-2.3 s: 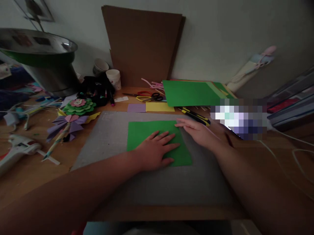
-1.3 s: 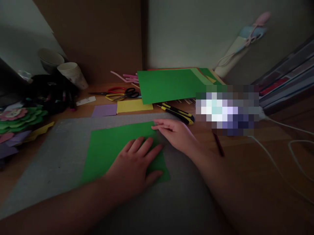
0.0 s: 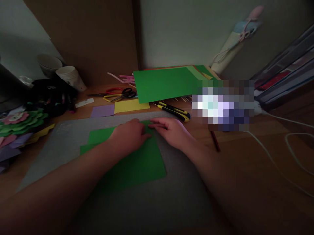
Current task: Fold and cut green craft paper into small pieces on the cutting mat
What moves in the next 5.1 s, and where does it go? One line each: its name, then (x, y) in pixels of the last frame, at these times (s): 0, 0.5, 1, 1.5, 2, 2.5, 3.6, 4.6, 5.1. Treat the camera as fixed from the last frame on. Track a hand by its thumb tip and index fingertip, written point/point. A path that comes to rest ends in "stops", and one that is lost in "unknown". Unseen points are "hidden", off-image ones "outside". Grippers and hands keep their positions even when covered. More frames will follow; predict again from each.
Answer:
left hand: (149, 134)/(141, 136) (149, 134)/(140, 137) (149, 134)/(140, 136) (150, 134)/(140, 136) (149, 134)/(140, 136) (150, 135)/(140, 136) (146, 192)/(164, 180) (149, 193)/(166, 181) (150, 193)/(161, 185)
right hand: (156, 127)/(148, 121) (156, 127)/(148, 121) (155, 127)/(148, 121) (156, 126)/(148, 120) (155, 127)/(148, 121) (154, 129)/(147, 119) (151, 132)/(144, 125) stops

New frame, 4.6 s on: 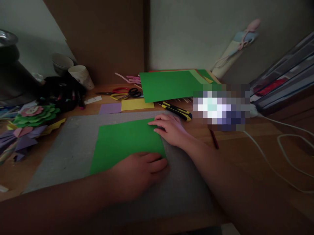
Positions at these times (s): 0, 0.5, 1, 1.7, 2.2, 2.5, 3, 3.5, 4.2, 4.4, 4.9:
green craft paper sheet: (128, 145) (128, 145) (128, 147) (129, 149) (130, 150) (130, 151) (128, 152) (130, 151) (129, 151) (125, 151) (116, 149)
left hand: (154, 182)/(169, 172) (155, 182)/(165, 176) (147, 185)/(151, 180) (115, 204)/(131, 184) (90, 208)/(107, 191) (80, 210)/(97, 195) (63, 217)/(84, 198) (108, 193)/(116, 160) (117, 187)/(123, 150) (116, 183)/(123, 168) (104, 179)/(114, 171)
right hand: (155, 129)/(148, 124) (156, 129)/(148, 124) (156, 129)/(148, 124) (156, 129)/(149, 125) (156, 130)/(149, 125) (155, 130)/(149, 125) (155, 131)/(150, 126) (154, 131)/(149, 126) (147, 141)/(145, 130) (143, 151)/(139, 136) (126, 173)/(122, 174)

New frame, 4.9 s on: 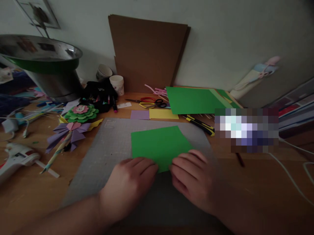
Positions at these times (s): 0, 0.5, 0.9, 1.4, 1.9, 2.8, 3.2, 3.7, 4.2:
green craft paper sheet: (161, 150) (176, 148) (165, 189) (160, 196) (157, 195) (156, 183) (154, 173) (158, 193) (165, 198)
left hand: (157, 175)/(160, 170) (145, 158)/(143, 154) (148, 150)/(146, 153) (146, 148)/(144, 158) (143, 146)/(141, 157) (137, 138)/(133, 148) (134, 137)/(134, 132) (173, 153)/(172, 159) (173, 155)/(171, 156)
right hand: (172, 174)/(167, 174) (206, 139)/(203, 142) (162, 146)/(163, 147) (151, 151)/(149, 152) (172, 159)/(173, 160) (207, 156)/(211, 163) (177, 145)/(178, 148) (177, 153)/(174, 154) (180, 156)/(180, 157)

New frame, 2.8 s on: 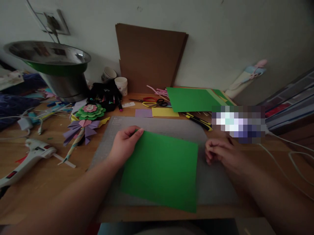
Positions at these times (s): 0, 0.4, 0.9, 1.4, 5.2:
green craft paper sheet: (163, 167) (160, 161) (164, 178) (170, 181) (165, 156)
left hand: (145, 130)/(141, 140) (141, 131)/(140, 127) (176, 144)/(175, 150) (175, 146)/(174, 147) unknown
right hand: (205, 146)/(209, 152) (179, 137)/(180, 140) (179, 144)/(176, 146) (182, 147)/(181, 148) (190, 133)/(191, 137)

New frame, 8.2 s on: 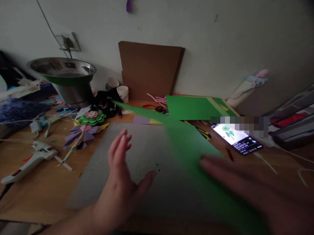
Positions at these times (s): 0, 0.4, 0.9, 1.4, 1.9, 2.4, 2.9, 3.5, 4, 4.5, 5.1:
green craft paper sheet: (189, 147) (161, 179) (155, 193) (161, 192) (160, 164) stops
left hand: (146, 171)/(125, 142) (137, 204)/(150, 194) (118, 206)/(136, 203) (127, 194)/(139, 191) (136, 180)/(138, 168) (159, 219)/(170, 193) (153, 206)/(157, 191) (169, 218)/(173, 200) (168, 218)/(173, 194) (129, 205)/(137, 193) (143, 220)/(151, 197)
right hand: (211, 216)/(189, 183) (174, 229)/(158, 216) (198, 202)/(182, 187) (199, 203)/(188, 195) (190, 184)/(200, 193) (175, 205)/(170, 190) (198, 208)/(189, 194) (200, 203)/(194, 202) (200, 203)/(193, 201) (199, 204)/(192, 200) (194, 192)/(198, 208)

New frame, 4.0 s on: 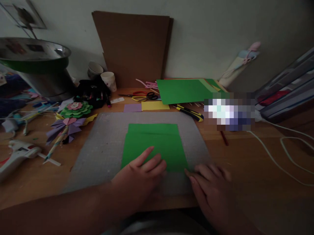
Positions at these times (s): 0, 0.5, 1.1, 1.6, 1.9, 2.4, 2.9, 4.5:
green craft paper sheet: (154, 148) (153, 148) (153, 149) (153, 148) (153, 148) (153, 147) (154, 148) (160, 123)
left hand: (163, 196)/(167, 175) (124, 191)/(131, 179) (138, 202)/(146, 181) (145, 196)/(155, 174) (145, 197)/(154, 175) (145, 196)/(155, 175) (146, 195)/(155, 174) (136, 123)/(138, 120)
right hand: (193, 178)/(186, 178) (192, 179)/(185, 177) (186, 170)/(191, 184) (166, 185)/(155, 178) (166, 184)/(157, 177) (190, 184)/(179, 176) (206, 181)/(190, 175) (214, 142)/(205, 121)

